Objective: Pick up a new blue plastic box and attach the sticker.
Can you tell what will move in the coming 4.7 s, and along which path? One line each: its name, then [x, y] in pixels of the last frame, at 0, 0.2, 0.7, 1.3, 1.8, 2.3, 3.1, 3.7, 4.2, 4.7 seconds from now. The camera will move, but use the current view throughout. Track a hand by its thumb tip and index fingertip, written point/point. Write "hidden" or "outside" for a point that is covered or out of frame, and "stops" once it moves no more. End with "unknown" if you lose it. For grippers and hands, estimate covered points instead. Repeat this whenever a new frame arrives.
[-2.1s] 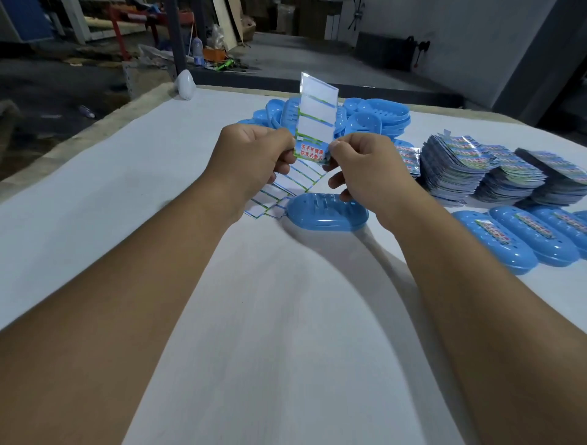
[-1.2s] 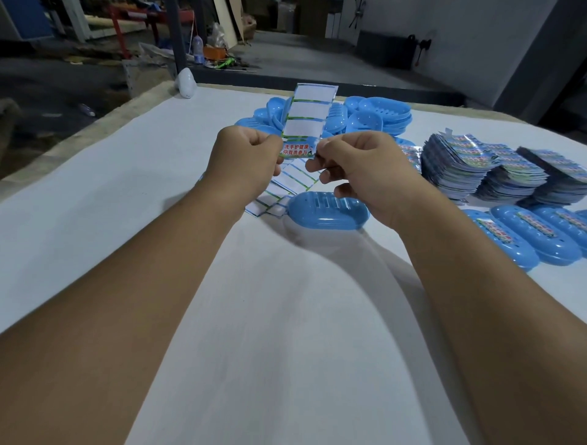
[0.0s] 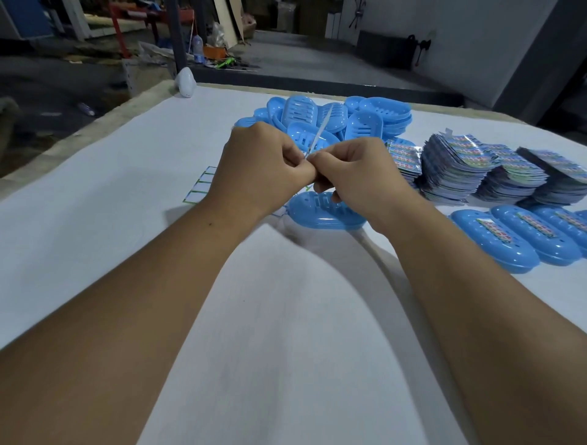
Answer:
white sticker backing sheet: [319, 133] [319, 133] [320, 132] [313, 131] [317, 140] [320, 147] [323, 143] [311, 176] stops
colorful label sticker: hidden hidden hidden [304, 160] [297, 157] [294, 157] [272, 152] [299, 149] [305, 148] [308, 152]
left hand: [312, 158]/[310, 161] [309, 156]/[312, 162] [306, 157]/[314, 166] [293, 155]/[296, 171] [285, 154]/[289, 165] [279, 150]/[281, 163] [255, 142]/[247, 160] [288, 148]/[296, 161] [274, 139]/[273, 156] [290, 143]/[289, 159]
right hand: [315, 160]/[307, 178] [318, 160]/[308, 176] [320, 160]/[309, 177] [321, 159]/[310, 174] [324, 159]/[313, 174] [332, 157]/[327, 180] [344, 165]/[351, 184] [302, 151]/[301, 168] [327, 150]/[321, 167] [328, 151]/[321, 167]

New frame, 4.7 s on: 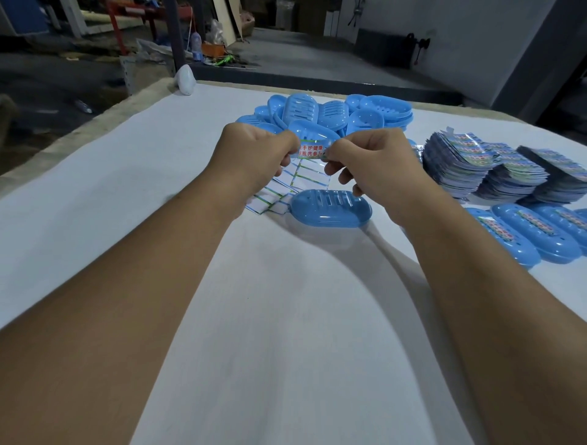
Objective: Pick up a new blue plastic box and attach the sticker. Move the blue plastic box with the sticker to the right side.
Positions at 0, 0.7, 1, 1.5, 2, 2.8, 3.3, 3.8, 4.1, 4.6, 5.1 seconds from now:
blue plastic soap box: [330, 208] [330, 208] [330, 208] [330, 208] [330, 208] [330, 208] [326, 208] [381, 220] [398, 221] [429, 216] hidden
colorful label sticker: [311, 150] [314, 152] [317, 159] [331, 191] [333, 197] [333, 200] [332, 196] [382, 217] hidden hidden hidden
left hand: [292, 141]/[292, 157] [298, 144]/[295, 160] [303, 154]/[299, 171] [323, 183]/[301, 196] [323, 189]/[306, 200] [335, 190]/[311, 190] [302, 146]/[291, 150] [318, 162]/[311, 166] [317, 166]/[310, 171] [314, 166]/[308, 171] [282, 161]/[283, 163]
right hand: [331, 149]/[323, 165] [333, 150]/[328, 166] [333, 152]/[336, 176] [338, 184]/[360, 197] [339, 189]/[359, 199] [331, 194]/[372, 203] [315, 216]/[310, 175] [356, 218]/[386, 209] [376, 219]/[401, 203] [409, 214]/[427, 191] [336, 167]/[338, 145]

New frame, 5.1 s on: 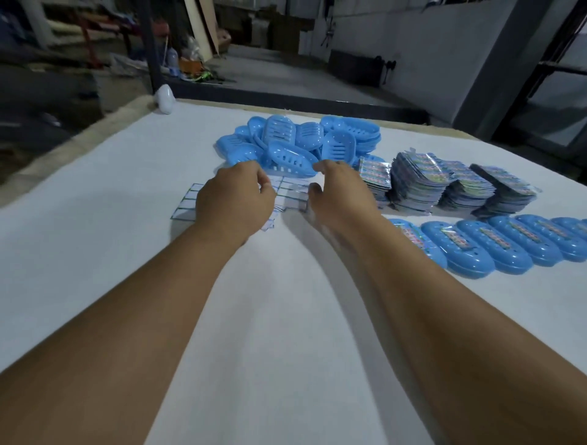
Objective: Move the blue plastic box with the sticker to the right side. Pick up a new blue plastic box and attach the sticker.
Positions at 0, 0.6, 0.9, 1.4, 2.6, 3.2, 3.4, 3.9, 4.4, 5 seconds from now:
blue plastic soap box: [293, 160] [297, 140] [299, 168] [298, 212] [292, 225] stops
sheet of colorful stickers: hidden hidden hidden [374, 172] [365, 168] [360, 165] [342, 160] [251, 169] [292, 182] [290, 186]
colorful label sticker: hidden hidden hidden hidden hidden hidden hidden [249, 153] [289, 155] [287, 159]
left hand: [265, 181]/[266, 182] [245, 176]/[252, 155] [277, 192]/[267, 125] [310, 240]/[296, 203] [244, 167]/[257, 163] [223, 147]/[233, 145] [241, 150]/[247, 166] [253, 167]/[253, 182] [272, 155]/[274, 174] [270, 154]/[275, 170]
right hand: [314, 185]/[316, 164] [319, 156]/[312, 158] [330, 147]/[313, 153] [307, 185]/[317, 198] [372, 187]/[374, 177] [377, 174]/[376, 177] [356, 145]/[357, 150] [253, 192]/[257, 191] [301, 151]/[319, 148] [292, 159]/[299, 164]

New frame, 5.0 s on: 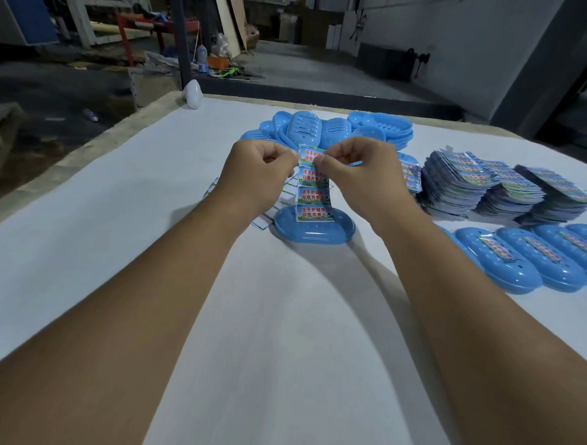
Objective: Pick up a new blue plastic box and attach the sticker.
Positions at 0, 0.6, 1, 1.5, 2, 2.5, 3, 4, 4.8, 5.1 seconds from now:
sheet of colorful stickers: [313, 184] [313, 188] [303, 187] [284, 188] [252, 207] [264, 220] stops
colorful label sticker: [311, 155] [311, 159] [318, 158] [324, 160] [324, 165] [310, 171] [310, 173] [315, 191] [314, 215] [313, 215]
colorful label sticker: [313, 175] [311, 181] [302, 177] [287, 180] [257, 199] hidden hidden hidden hidden hidden
left hand: [293, 150]/[298, 167] [299, 154]/[303, 168] [278, 155]/[279, 175] [262, 160]/[254, 181] [233, 175]/[218, 175] [311, 172]/[313, 184] [307, 165]/[311, 176] [315, 177]/[287, 194] [311, 208]/[288, 212] [309, 209]/[289, 213]
right hand: [316, 156]/[324, 161] [322, 157]/[317, 173] [334, 155]/[324, 169] [345, 156]/[337, 171] [341, 159]/[338, 176] [318, 168]/[328, 183] [315, 171]/[325, 185] [321, 181]/[337, 197] [316, 210]/[340, 215] [314, 214]/[340, 213]

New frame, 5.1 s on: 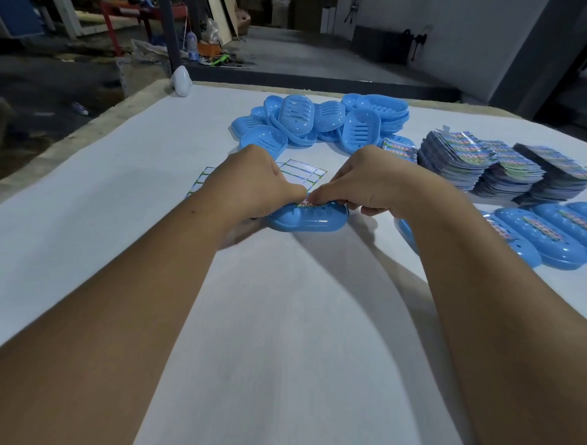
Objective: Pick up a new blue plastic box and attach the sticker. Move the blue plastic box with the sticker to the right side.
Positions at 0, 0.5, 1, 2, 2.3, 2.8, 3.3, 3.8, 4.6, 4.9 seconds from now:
blue plastic soap box: [307, 215] [307, 215] [311, 210] [417, 224] [426, 221] hidden hidden hidden hidden hidden
blue plastic soap box: [263, 140] [263, 140] [263, 140] [263, 140] [263, 140] [263, 140] [264, 142] [262, 127] [320, 187] [318, 195]
colorful label sticker: [306, 201] [305, 200] [313, 202] [430, 222] hidden hidden hidden hidden hidden hidden
left hand: [301, 194]/[281, 199] [306, 179]/[279, 188] [287, 152]/[269, 169] [289, 164]/[274, 176] [287, 163]/[272, 176] [280, 166]/[268, 177] [259, 156]/[262, 147] [249, 110]/[247, 120] [278, 184]/[256, 171] [272, 196]/[251, 163]
right hand: [306, 199]/[334, 198] [304, 189]/[342, 197] [298, 223]/[306, 185] [404, 226]/[423, 209] [409, 217]/[427, 193] [325, 176]/[333, 157] [305, 171]/[312, 158] [303, 166]/[314, 124] [304, 204]/[311, 161] [302, 212]/[305, 169]

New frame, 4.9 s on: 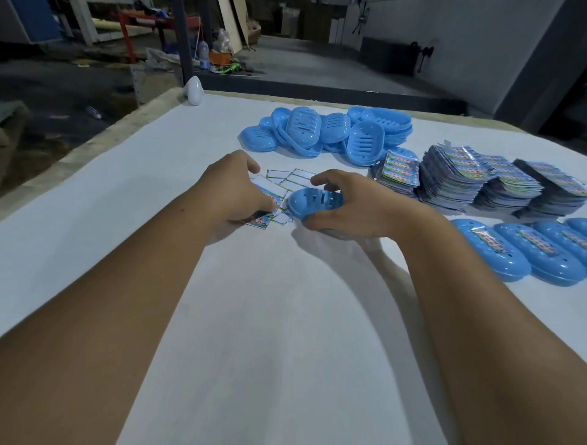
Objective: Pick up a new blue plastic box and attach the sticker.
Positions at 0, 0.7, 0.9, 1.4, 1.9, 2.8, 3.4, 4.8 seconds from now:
sheet of colorful stickers: [263, 210] [311, 160] [312, 164] [311, 167] [313, 171] [264, 192] [261, 219] hidden
colorful label sticker: hidden [308, 151] [309, 154] [307, 158] [306, 160] [328, 162] [310, 173] [326, 191]
left hand: [277, 204]/[259, 172] [283, 147]/[274, 137] [286, 146]/[275, 136] [292, 151]/[275, 138] [293, 154]/[275, 143] [252, 163]/[236, 155] [305, 169]/[304, 182] [323, 183]/[309, 197]
right hand: [305, 220]/[310, 179] [318, 148]/[340, 141] [319, 150]/[340, 142] [310, 157]/[325, 161] [309, 155]/[310, 172] [337, 159]/[336, 174] [315, 170]/[331, 185] [331, 190]/[361, 196]

